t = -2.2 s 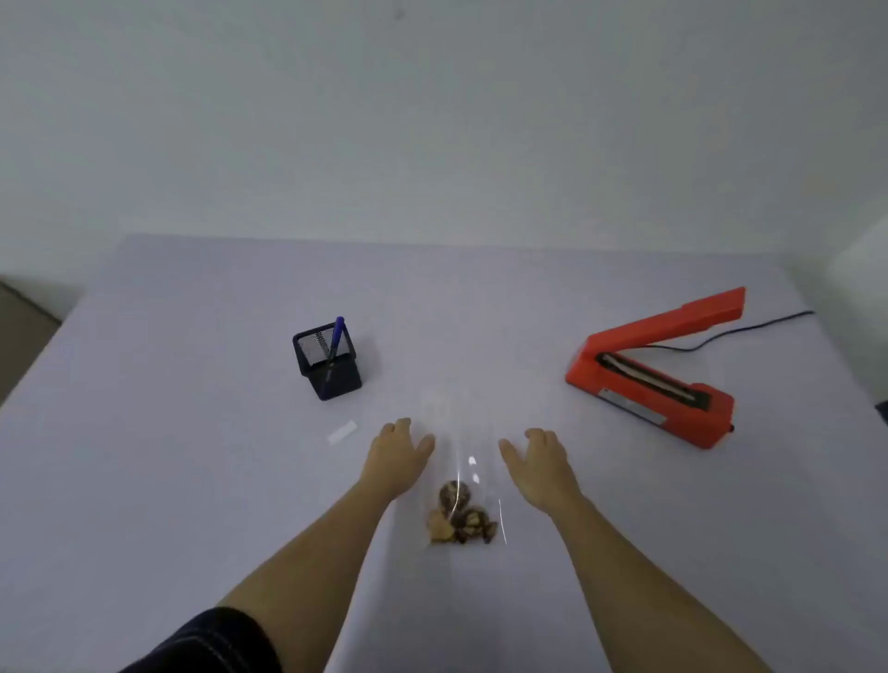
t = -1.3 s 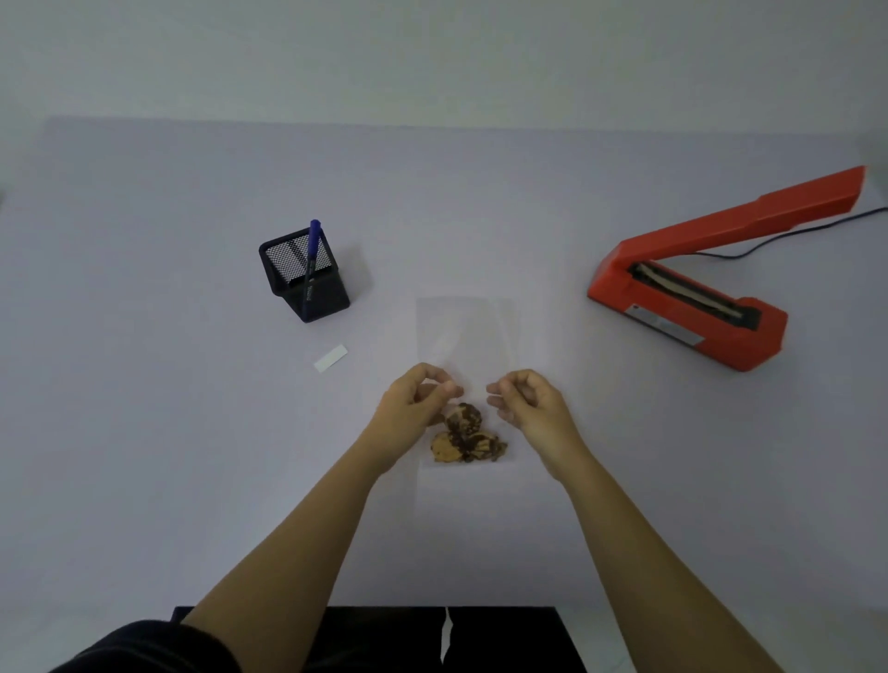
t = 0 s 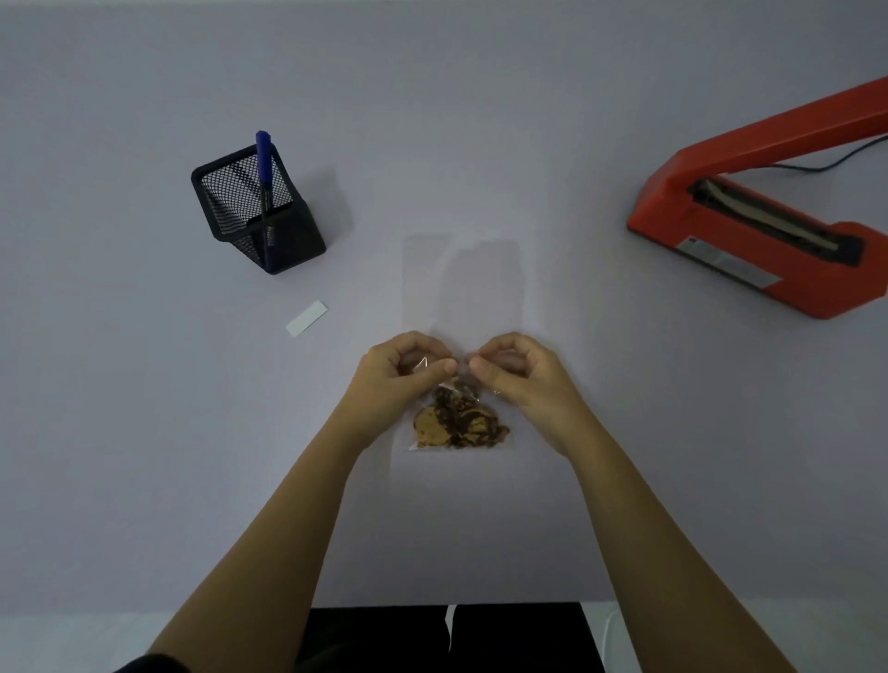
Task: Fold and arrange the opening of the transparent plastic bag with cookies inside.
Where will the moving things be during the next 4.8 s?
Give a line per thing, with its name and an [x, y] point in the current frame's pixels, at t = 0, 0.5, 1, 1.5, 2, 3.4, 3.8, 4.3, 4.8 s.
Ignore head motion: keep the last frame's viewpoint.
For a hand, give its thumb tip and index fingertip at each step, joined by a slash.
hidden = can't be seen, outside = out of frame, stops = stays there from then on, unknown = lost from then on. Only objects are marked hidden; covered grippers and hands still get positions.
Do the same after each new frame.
transparent plastic bag of cookies: [461, 369] [459, 376] [460, 370] [460, 363] [463, 354] stops
left hand: [450, 363]/[451, 362] [444, 366]/[451, 359] [441, 358]/[447, 354] [436, 352]/[445, 349] [444, 366]/[452, 344] [445, 378]/[453, 359] [449, 367]/[452, 357] [451, 365]/[457, 360] [444, 359]/[449, 357]
right hand: [470, 362]/[477, 353] [462, 372]/[464, 367] [471, 374]/[470, 356] [475, 379]/[474, 365] [475, 382]/[477, 365] [474, 381]/[475, 366] [473, 381]/[473, 364] [467, 374]/[465, 359] [464, 366]/[464, 362]

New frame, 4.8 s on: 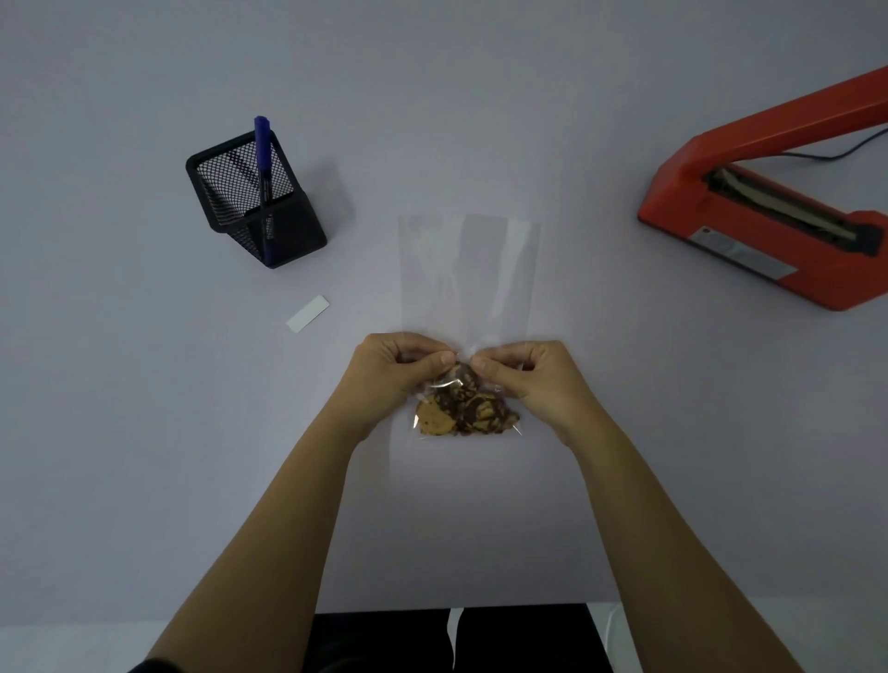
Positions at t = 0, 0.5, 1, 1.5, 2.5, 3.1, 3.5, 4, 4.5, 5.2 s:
transparent plastic bag of cookies: [465, 347] [466, 347] [468, 340] [476, 331] [478, 344] [472, 347] [469, 352] [465, 359] [469, 362] [475, 369]
left hand: [449, 355]/[454, 354] [449, 354]/[452, 351] [454, 342]/[452, 341] [462, 333]/[459, 342] [456, 329]/[468, 315] [436, 368]/[470, 361] [436, 372]/[471, 344] [445, 368]/[461, 348] [452, 357]/[470, 329] [454, 362]/[483, 309]
right hand: [470, 362]/[470, 358] [473, 359]/[472, 357] [480, 353]/[480, 347] [489, 340]/[490, 333] [485, 333]/[488, 340] [483, 364]/[475, 355] [480, 370]/[469, 351] [487, 367]/[474, 351] [489, 364]/[478, 330] [494, 372]/[485, 315]

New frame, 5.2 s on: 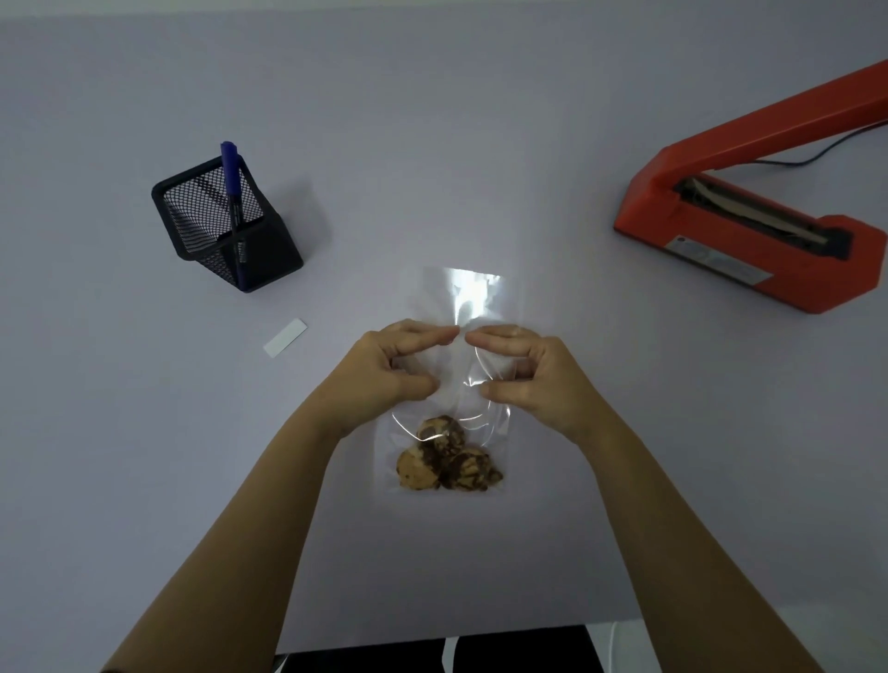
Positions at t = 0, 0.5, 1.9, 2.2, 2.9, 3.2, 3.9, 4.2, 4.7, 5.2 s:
transparent plastic bag of cookies: [457, 389] [455, 397] [456, 406] [457, 405] [460, 381] [466, 372] [474, 366] [476, 370] [467, 374] [461, 374]
left hand: [434, 382]/[461, 327] [436, 381]/[440, 305] [445, 397]/[414, 353] [450, 393]/[400, 350] [446, 392]/[440, 358] [433, 398]/[414, 349] [436, 398]/[454, 381] [433, 399]/[457, 378] [428, 406]/[459, 382] [435, 406]/[446, 386]
right hand: [475, 390]/[464, 333] [479, 386]/[469, 337] [461, 414]/[500, 355] [470, 413]/[500, 365] [480, 409]/[519, 365] [500, 395]/[529, 383] [497, 397]/[489, 379] [489, 401]/[485, 384] [483, 404]/[469, 386] [477, 408]/[473, 390]

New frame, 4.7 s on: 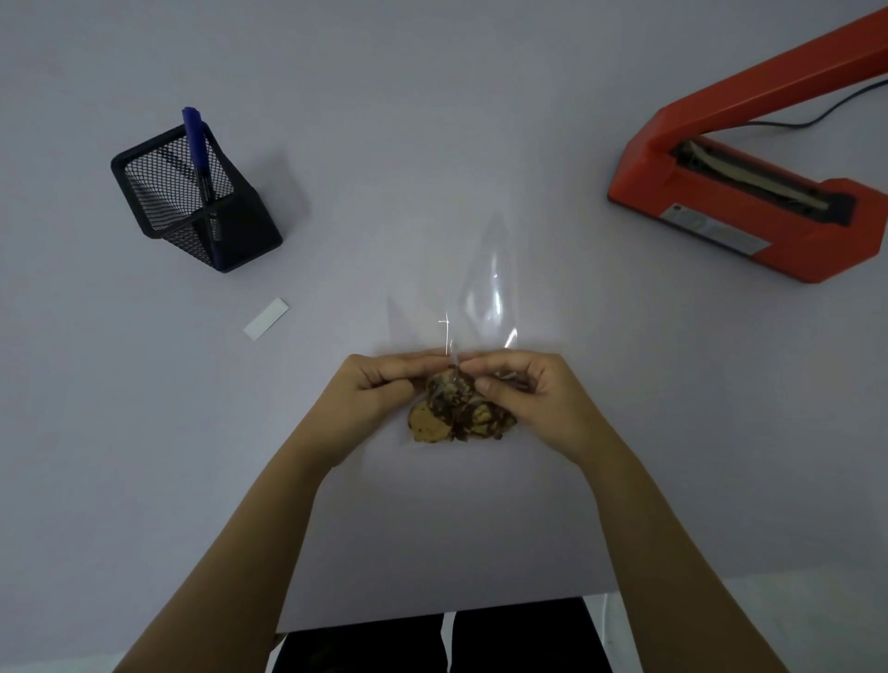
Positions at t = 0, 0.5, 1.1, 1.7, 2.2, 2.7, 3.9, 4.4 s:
transparent plastic bag of cookies: [458, 352] [452, 353] [449, 357] [450, 354] [452, 365] [453, 370] [450, 397] [455, 383]
left hand: [418, 386]/[449, 361] [426, 387]/[436, 366] [430, 383]/[437, 369] [429, 380]/[450, 363] [430, 383]/[453, 347] [428, 380]/[449, 357] [430, 385]/[456, 339] [428, 353]/[447, 323]
right hand: [475, 383]/[460, 365] [469, 388]/[464, 370] [467, 391]/[451, 377] [467, 387]/[449, 362] [466, 390]/[449, 346] [472, 382]/[454, 362] [464, 394]/[446, 342] [483, 351]/[465, 327]

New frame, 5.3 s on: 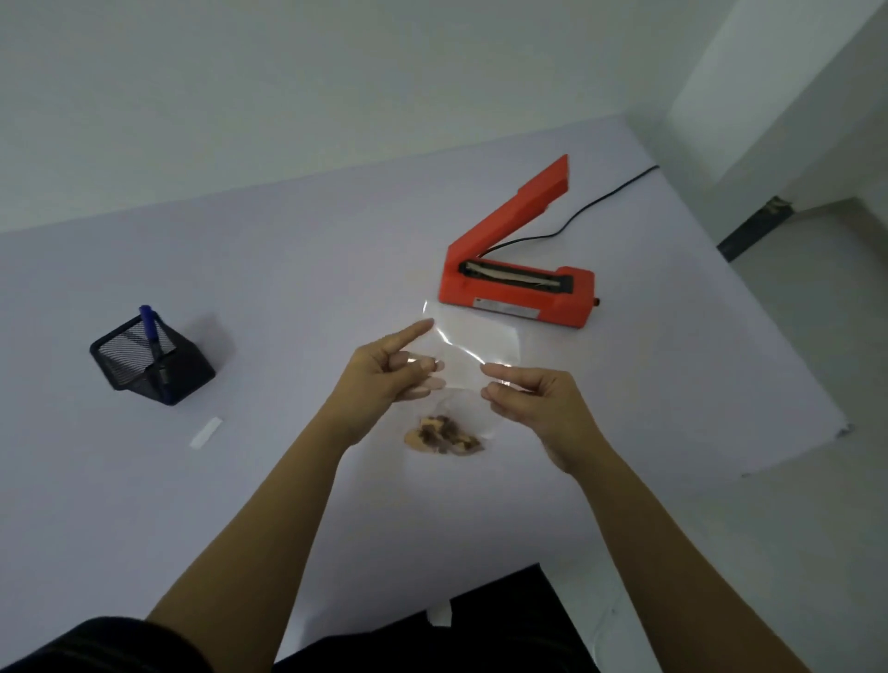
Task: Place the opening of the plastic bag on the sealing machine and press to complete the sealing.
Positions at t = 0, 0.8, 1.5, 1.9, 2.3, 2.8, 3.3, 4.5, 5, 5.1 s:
transparent plastic bag of cookies: [458, 389] [519, 340] [510, 339] stops
red heat sealer with hinged arm: [511, 218] [511, 218] [511, 218] [511, 216] [516, 251] [504, 276] [502, 279] stops
left hand: [429, 360]/[425, 313] [489, 309]/[498, 311] [483, 295]/[488, 311] [480, 297]/[485, 314] [481, 296]/[483, 314] [483, 294]/[490, 306] stops
right hand: [489, 387]/[483, 362] [548, 324]/[544, 310] [596, 232]/[592, 224] [573, 171]/[553, 139] [588, 231]/[576, 216] [567, 269]/[566, 242] [567, 272]/[562, 248] stops

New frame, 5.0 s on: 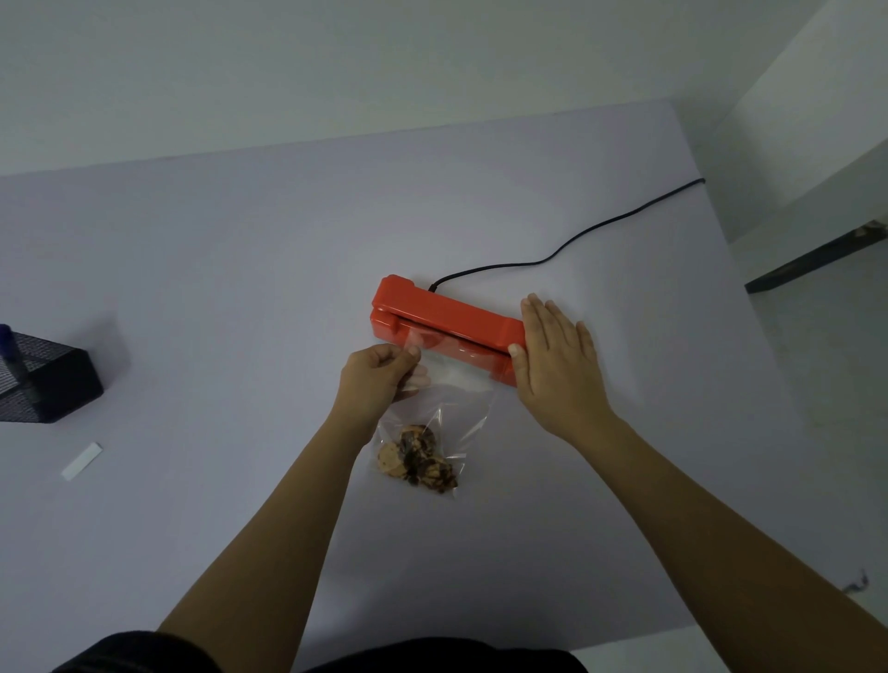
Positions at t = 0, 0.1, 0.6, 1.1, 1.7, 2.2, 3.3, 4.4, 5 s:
red heat sealer with hinged arm: [455, 318] [455, 318] [454, 318] [457, 320] [455, 280] [435, 260] stops
left hand: [415, 348]/[421, 362] [415, 348]/[421, 362] [414, 349]/[421, 362] [414, 349]/[420, 363] [413, 348]/[417, 365] [409, 344]/[399, 333] [423, 331]/[431, 348] [415, 341]/[432, 336] [417, 341]/[432, 336]
right hand: [518, 342]/[531, 300] [517, 343]/[530, 301] [518, 343]/[529, 300] [520, 349]/[535, 297] [478, 299]/[538, 208] [525, 372]/[516, 416] [495, 346]/[500, 354] [507, 299]/[515, 296] [487, 360]/[478, 375]

